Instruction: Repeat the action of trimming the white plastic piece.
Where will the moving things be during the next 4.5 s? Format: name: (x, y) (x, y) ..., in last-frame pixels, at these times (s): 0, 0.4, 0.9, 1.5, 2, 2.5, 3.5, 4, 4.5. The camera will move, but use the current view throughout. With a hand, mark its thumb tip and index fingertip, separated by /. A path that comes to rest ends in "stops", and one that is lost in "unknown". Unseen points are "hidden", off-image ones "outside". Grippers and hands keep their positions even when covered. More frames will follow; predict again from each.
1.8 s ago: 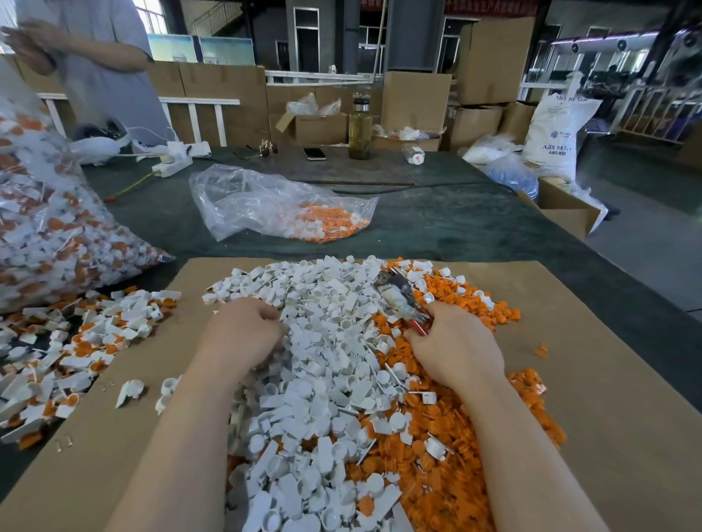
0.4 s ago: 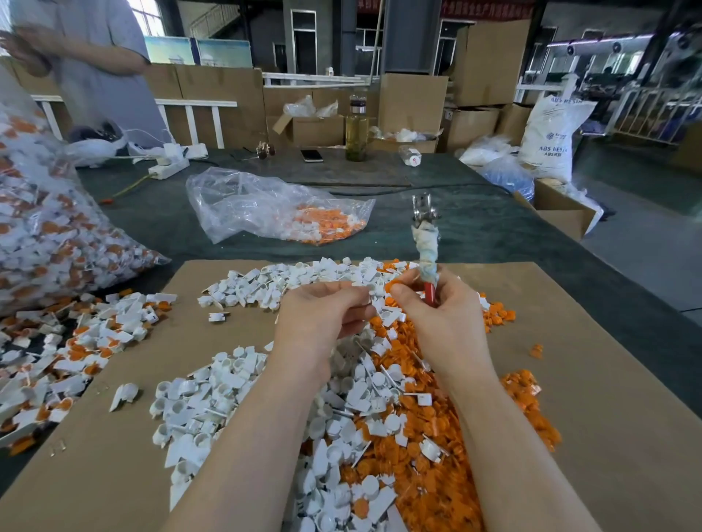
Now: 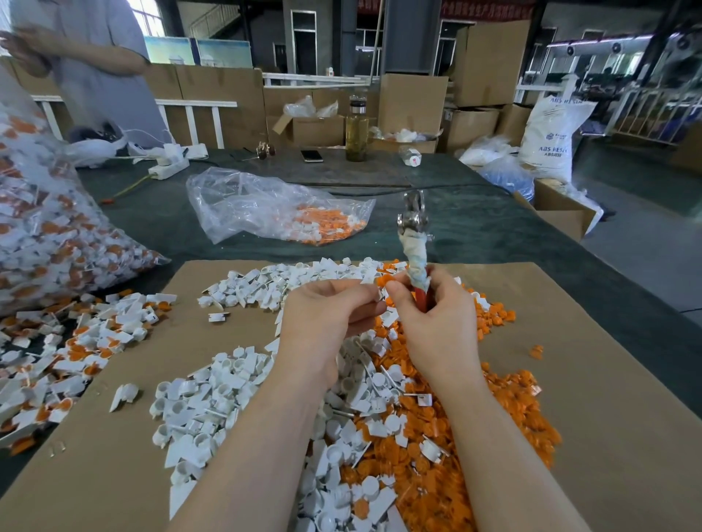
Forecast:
metal pliers with taped red handles: (416, 251) (411, 254) (411, 255) (400, 258) (398, 283) (382, 299) (440, 275) (408, 303) (414, 292)
small white plastic piece: (380, 294) (381, 290) (375, 283) (377, 278) (342, 269) (334, 266) hidden hidden hidden
small orange plastic piece: (384, 282) (386, 282) (386, 282) (383, 276) (352, 270) (344, 267) hidden hidden hidden
left hand: (376, 289)/(371, 289) (381, 290)/(376, 288) (380, 289)/(374, 289) (382, 279)/(371, 284) (347, 274)/(344, 275) (339, 269)/(339, 269) unknown
right hand: (387, 278)/(395, 278) (386, 280)/(396, 287) (385, 281)/(398, 295) (382, 285)/(388, 289) (390, 332)/(386, 319) (385, 343)/(377, 332) (437, 301)/(436, 317) (416, 324)/(424, 328) (413, 312)/(422, 324)

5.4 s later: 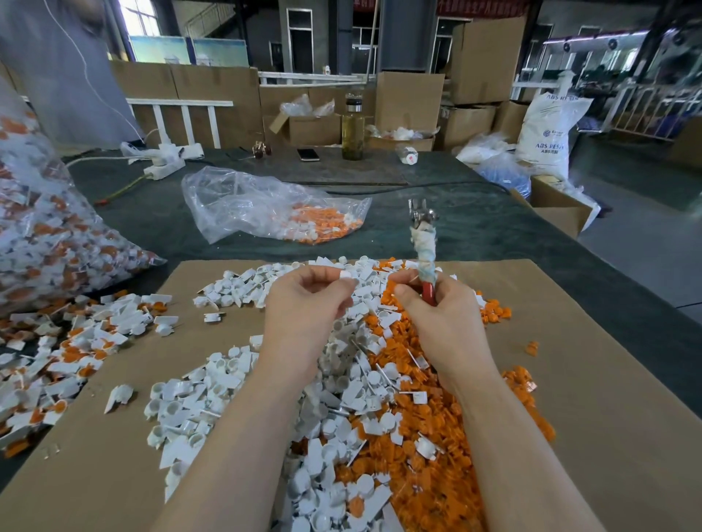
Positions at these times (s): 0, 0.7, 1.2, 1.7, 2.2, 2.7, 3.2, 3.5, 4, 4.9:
metal pliers with taped red handles: (426, 250) (411, 252) (405, 253) (401, 254) (399, 255) (392, 255) (397, 284) (389, 289) (392, 259) (382, 293)
small white plastic piece: (350, 277) (378, 290) (379, 288) (370, 282) (372, 281) (368, 276) (345, 265) (342, 264) (369, 286) (335, 267)
small orange plastic piece: (392, 284) (381, 278) (381, 277) (380, 278) (381, 278) (378, 270) (353, 267) (349, 267) (377, 285) (343, 269)
left hand: (353, 279)/(346, 278) (378, 290)/(376, 290) (377, 291)/(370, 286) (375, 289)/(371, 287) (377, 290)/(373, 286) (374, 276)/(367, 281) (347, 270)/(345, 271) (342, 271)/(340, 272) (371, 286)/(368, 292) (333, 271)/(335, 275)
right hand: (399, 281)/(390, 275) (386, 275)/(393, 272) (385, 285)/(392, 279) (382, 283)/(394, 281) (381, 283)/(393, 280) (375, 285)/(380, 276) (386, 333)/(383, 318) (375, 332)/(375, 322) (375, 287)/(379, 283) (373, 336)/(376, 321)

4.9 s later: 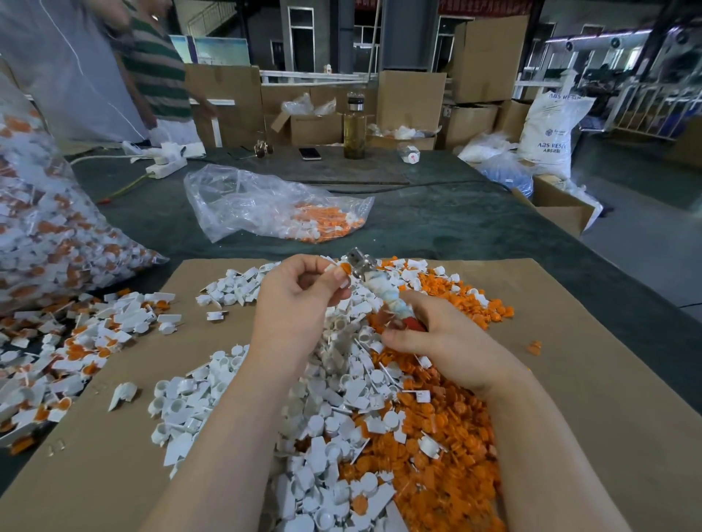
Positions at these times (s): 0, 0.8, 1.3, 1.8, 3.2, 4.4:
metal pliers with taped red handles: (385, 292) (369, 299) (432, 273) (408, 305) (403, 274) (397, 254)
small white plastic piece: (338, 265) (324, 264) hidden hidden hidden hidden
small orange plastic piece: (346, 268) (331, 268) hidden hidden hidden hidden
small white plastic piece: hidden hidden hidden hidden (334, 289) (375, 292)
right hand: (376, 334)/(379, 320) (372, 329)/(374, 334) (429, 300)/(432, 317) (418, 332)/(419, 327) (399, 302)/(403, 308) (383, 293)/(392, 279)

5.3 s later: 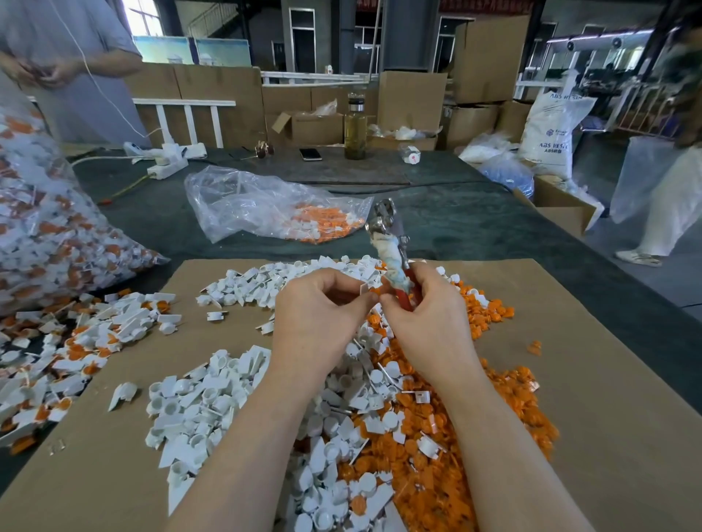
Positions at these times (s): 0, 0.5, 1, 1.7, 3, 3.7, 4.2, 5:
metal pliers with taped red handles: (392, 256) (394, 260) (376, 293) (366, 299) (417, 287) (421, 291) (400, 314) (413, 259)
small white plastic piece: (366, 290) (346, 275) (325, 265) (321, 265) hidden hidden hidden hidden
small orange plastic piece: (377, 291) (355, 278) (336, 266) (330, 267) hidden hidden hidden hidden
small white plastic piece: hidden hidden hidden hidden hidden (290, 279) (330, 281) (352, 284)
left hand: (374, 290)/(372, 293) (354, 279)/(346, 279) (335, 270)/(329, 266) (333, 269)/(327, 267) (213, 322)/(224, 308) (308, 281)/(288, 278) (346, 284)/(332, 280) (361, 289)/(352, 282)
right hand: (379, 289)/(385, 272) (378, 299)/(377, 295) (369, 337)/(371, 322) (371, 336)/(365, 336) (422, 316)/(431, 325) (426, 320)/(430, 326) (411, 339)/(420, 336) (399, 290)/(404, 298)

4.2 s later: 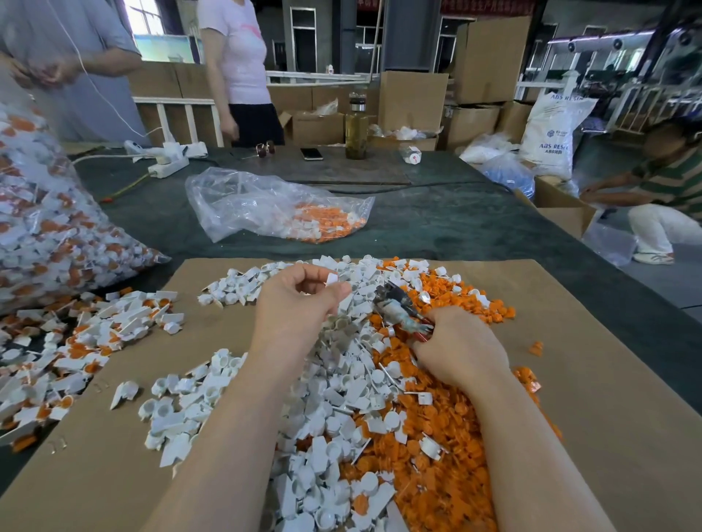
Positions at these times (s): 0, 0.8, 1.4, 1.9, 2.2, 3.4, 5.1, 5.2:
metal pliers with taped red handles: (403, 314) (416, 259) (407, 256) (408, 255) (400, 257) (399, 274) (442, 286) (434, 293)
small white plastic piece: (332, 281) (355, 284) (369, 283) (378, 283) (378, 285) (345, 268) hidden hidden
small orange plastic piece: hidden (405, 289) (381, 283) (386, 283) (385, 284) (355, 269) hidden hidden
left hand: (349, 283)/(335, 280) (364, 289)/(355, 282) (374, 288)/(368, 287) (381, 286)/(387, 287) (377, 288)/(383, 290) (351, 275)/(347, 272) unknown
right hand: (413, 339)/(422, 336) (401, 290)/(407, 298) (386, 281)/(399, 289) (386, 281)/(399, 286) (384, 286)/(392, 289) (384, 313)/(384, 310) (446, 317)/(450, 324) (444, 324)/(448, 330)

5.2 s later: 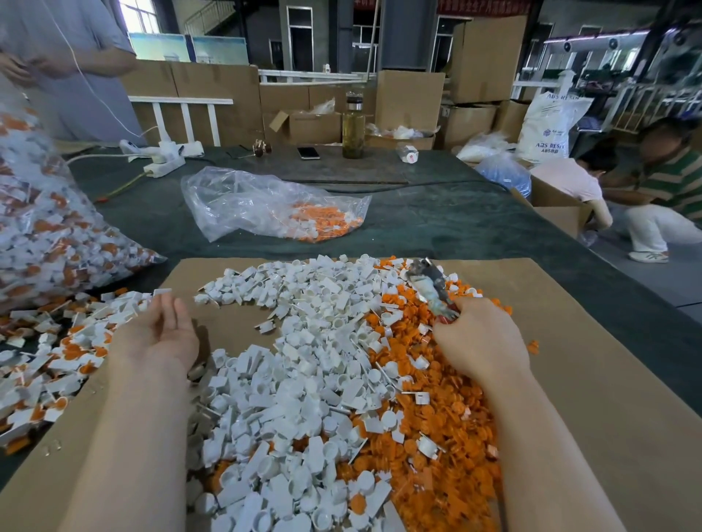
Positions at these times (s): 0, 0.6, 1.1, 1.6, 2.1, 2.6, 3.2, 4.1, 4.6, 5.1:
metal pliers with taped red handles: (431, 291) (413, 304) (412, 293) (402, 256) (405, 254) (403, 254) (388, 258) (395, 255) (396, 258) (377, 293)
small white plastic piece: hidden hidden hidden (350, 281) (367, 279) (374, 281) (363, 282) (362, 279) (363, 281) (331, 264)
small orange plastic piece: hidden hidden hidden (379, 285) (378, 280) (383, 280) (374, 283) (370, 281) (371, 282) (341, 266)
left hand: (162, 304)/(167, 302) (257, 310)/(263, 309) (266, 324)/(264, 309) (356, 288)/(347, 285) (372, 286)/(368, 285) (378, 285)/(381, 289) (371, 277)/(365, 286) (366, 279)/(360, 284) (365, 279)/(361, 283) (338, 269)/(335, 270)
right hand: (441, 322)/(445, 328) (423, 329)/(436, 322) (413, 316)/(432, 321) (381, 287)/(386, 282) (381, 283)/(392, 283) (381, 283)/(393, 287) (375, 292)/(380, 289) (373, 280)/(385, 295) (372, 285)/(379, 299) (362, 329)/(364, 322)

